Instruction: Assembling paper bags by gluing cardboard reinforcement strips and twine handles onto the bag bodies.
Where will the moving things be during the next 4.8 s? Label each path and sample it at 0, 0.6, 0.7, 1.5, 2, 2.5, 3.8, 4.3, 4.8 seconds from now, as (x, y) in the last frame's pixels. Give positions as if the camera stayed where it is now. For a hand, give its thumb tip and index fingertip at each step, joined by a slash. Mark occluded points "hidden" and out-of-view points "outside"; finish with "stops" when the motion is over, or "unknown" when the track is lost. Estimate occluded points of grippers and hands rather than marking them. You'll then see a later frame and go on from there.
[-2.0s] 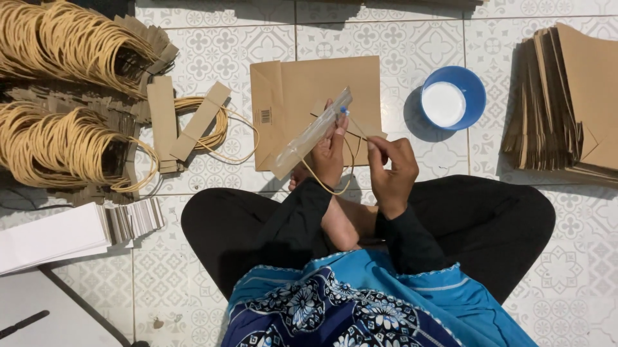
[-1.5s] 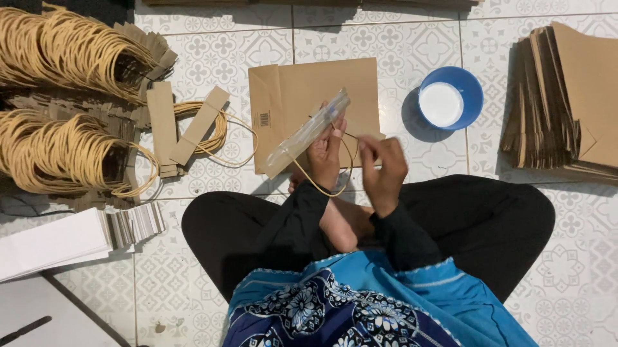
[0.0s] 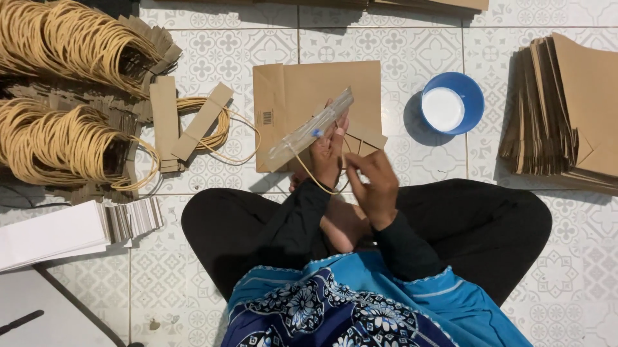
blue-tipped glue brush: (334, 150) (307, 170) (329, 146) (309, 157) (290, 172) (286, 181) (282, 170) (286, 162) (297, 165)
left hand: (341, 128)/(329, 101) (336, 127)/(319, 101) (335, 126)/(321, 100) (332, 126)/(318, 102) (334, 126)/(319, 102) (332, 126)/(319, 101) (332, 127)/(319, 101) (333, 126)/(319, 100) (330, 126)/(314, 103)
right hand: (347, 162)/(345, 155) (325, 182)/(322, 172) (337, 166)/(336, 156) (323, 171)/(320, 163) (307, 185)/(301, 177) (299, 196)/(294, 189) (290, 181)/(287, 172) (298, 172)/(295, 164) (310, 180)/(306, 172)

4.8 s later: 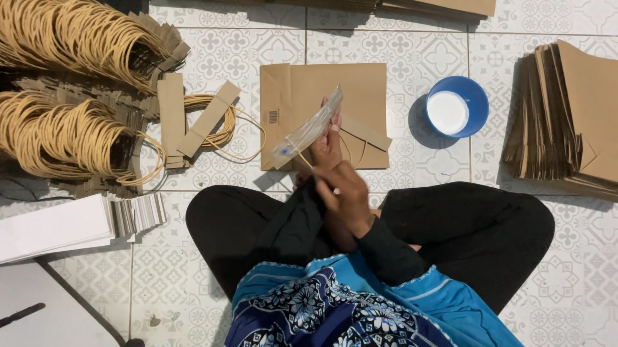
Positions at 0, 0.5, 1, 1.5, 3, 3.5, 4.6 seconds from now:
twine handle with cardboard strip: (308, 129) (308, 130) (312, 131) (313, 127) (314, 125) (328, 121) (377, 134)
blue-tipped glue brush: (304, 163) (314, 161) (360, 125) (377, 113) (439, 134) (463, 129) (488, 129)
left hand: (336, 125)/(321, 103) (340, 125)/(326, 101) (347, 129)/(342, 110) (351, 129)/(343, 109) (351, 129)/(347, 110) (360, 136)/(355, 127) (410, 150)/(407, 143)
right hand: (317, 178)/(313, 169) (327, 175)/(324, 170) (369, 137)/(366, 131) (383, 128)/(381, 121) (430, 121)/(432, 115) (450, 127)/(453, 126) (414, 161)/(414, 160)

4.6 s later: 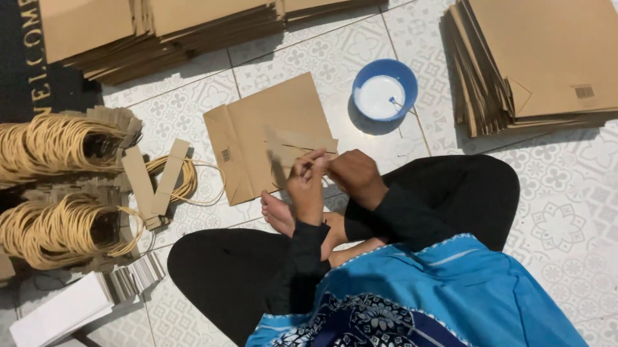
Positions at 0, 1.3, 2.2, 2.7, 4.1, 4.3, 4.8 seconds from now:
twine handle with cardboard strip: (282, 154) (391, 72) (356, 98) (313, 155) (317, 151) stops
twine handle with cardboard strip: (303, 142) (282, 139) (271, 155) stops
left hand: (319, 158)/(318, 151) (326, 149)/(315, 143) (309, 161)/(305, 155) (289, 170)/(288, 171) (305, 157)/(305, 157) stops
right hand: (325, 167)/(324, 166) (404, 82)/(397, 79) (375, 105)/(375, 97) (349, 139)/(345, 136) (343, 135)/(333, 134) stops

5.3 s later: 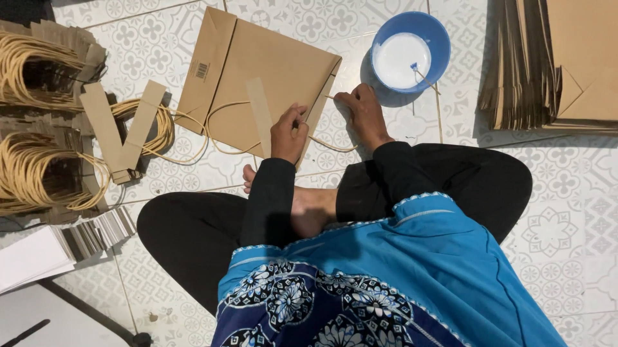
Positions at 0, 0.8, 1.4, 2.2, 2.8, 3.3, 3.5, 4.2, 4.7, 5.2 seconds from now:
twine handle with cardboard strip: (317, 117) (316, 116) (315, 117) (318, 117) (319, 117) (352, 111) (350, 109) (327, 145) stops
left hand: (303, 123)/(303, 123) (300, 124)/(299, 124) (301, 124)/(300, 124) (303, 126)/(304, 120) (309, 129)/(312, 114) (316, 116)/(319, 108) (316, 112)/(322, 92) (312, 123)/(307, 98) (323, 145)/(307, 114) (307, 137)/(291, 115)
right hand: (350, 104)/(336, 100) (347, 109)/(335, 100) (325, 142)/(318, 140) (324, 144)/(317, 141) (325, 143)/(320, 140) (324, 145)/(320, 144) (325, 141)/(318, 138) (309, 96)/(304, 73) (286, 82)/(289, 49) (310, 75)/(319, 41)

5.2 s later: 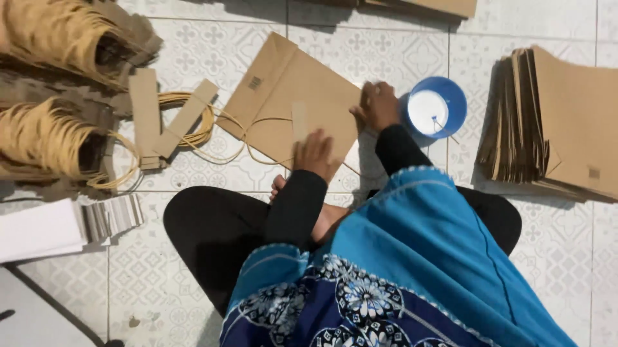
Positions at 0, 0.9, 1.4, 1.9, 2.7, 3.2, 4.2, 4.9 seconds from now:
twine handle with cardboard strip: (355, 172) (401, 176) (420, 173) (446, 170) stops
twine handle with cardboard strip: (299, 130) (272, 159) (353, 165) (358, 167) (357, 168) (339, 154) (348, 152) (341, 153)
blue-tipped glue brush: (446, 131) (446, 131) (446, 131) (452, 131) (433, 134) (368, 169) (392, 136) (379, 148)
flat brown paper bag: (293, 106) (310, 91) (317, 102) stops
left hand: (341, 158)/(328, 136) (286, 199)/(262, 176) (332, 190)/(308, 173) (331, 174)/(336, 166) (344, 184)/(339, 168) (331, 178)/(324, 163) stops
right hand: (350, 106)/(364, 81) (341, 156)/(331, 148) (375, 155)/(373, 149) (458, 135)/(464, 129) (444, 140)/(445, 138) (391, 170)/(387, 165) (406, 146)/(405, 142) (391, 161)/(389, 157)

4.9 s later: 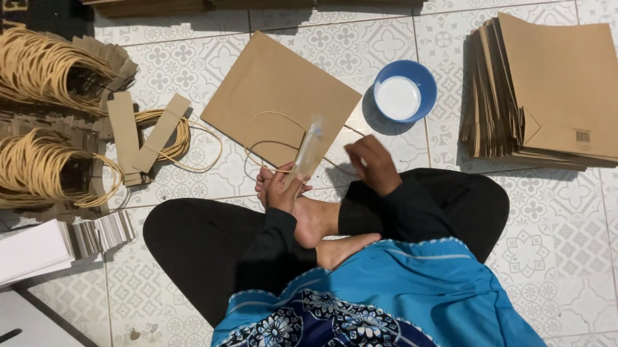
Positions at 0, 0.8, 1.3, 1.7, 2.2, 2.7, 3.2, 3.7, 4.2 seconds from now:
twine handle with cardboard strip: (309, 151) (309, 154) (311, 152) (309, 149) (308, 152) (312, 152) (305, 153) (295, 145) (297, 148)
blue-tipped glue brush: (338, 141) (326, 159) (349, 132) (327, 168) (338, 141) (348, 128) (318, 178) (306, 187) (313, 173)
left hand: (300, 177)/(294, 163) (301, 178)/(294, 163) (300, 178)/(294, 164) (299, 178)/(292, 164) (300, 178)/(292, 164) (301, 178)/(295, 165) (282, 166)/(293, 158) (280, 166)/(285, 154) (281, 165)/(286, 154)
right hand: (348, 152)/(345, 148) (340, 161)/(335, 159) (362, 139)/(358, 138) (343, 168)/(338, 166) (352, 150)/(350, 147) (360, 135)/(357, 133) (332, 175)/(328, 172) (322, 186)/(317, 185) (326, 176)/(320, 173)

